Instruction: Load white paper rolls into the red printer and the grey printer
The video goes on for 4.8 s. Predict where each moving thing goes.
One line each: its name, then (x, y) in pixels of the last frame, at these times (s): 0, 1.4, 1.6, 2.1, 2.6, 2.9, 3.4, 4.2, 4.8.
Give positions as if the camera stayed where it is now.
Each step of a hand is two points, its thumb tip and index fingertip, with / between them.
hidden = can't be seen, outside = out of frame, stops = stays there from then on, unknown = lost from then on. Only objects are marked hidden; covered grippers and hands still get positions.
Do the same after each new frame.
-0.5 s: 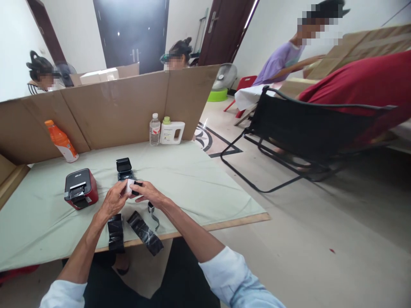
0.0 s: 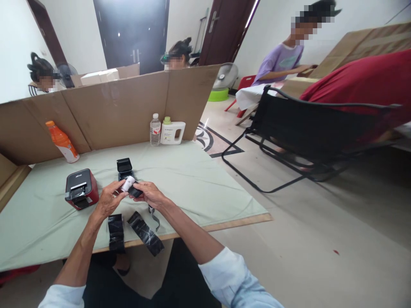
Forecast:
white paper roll: (128, 184) (127, 193) (126, 196) (126, 197) (127, 195) (129, 196) (122, 183) (128, 175) (128, 177)
left hand: (127, 193)/(128, 182) (127, 200)/(134, 182) (123, 198)/(136, 186) (122, 196)/(138, 185) (126, 198)/(140, 182) (131, 206)/(137, 182) (121, 190)/(123, 181) (121, 178)/(128, 173) (120, 170)/(117, 158)
right hand: (130, 184)/(131, 189) (129, 193)/(133, 198) (129, 193)/(134, 198) (125, 192)/(129, 193) (127, 192)/(129, 194) (129, 194)/(128, 198) (127, 193)/(130, 194) (128, 185)/(126, 184) (131, 188)/(126, 186)

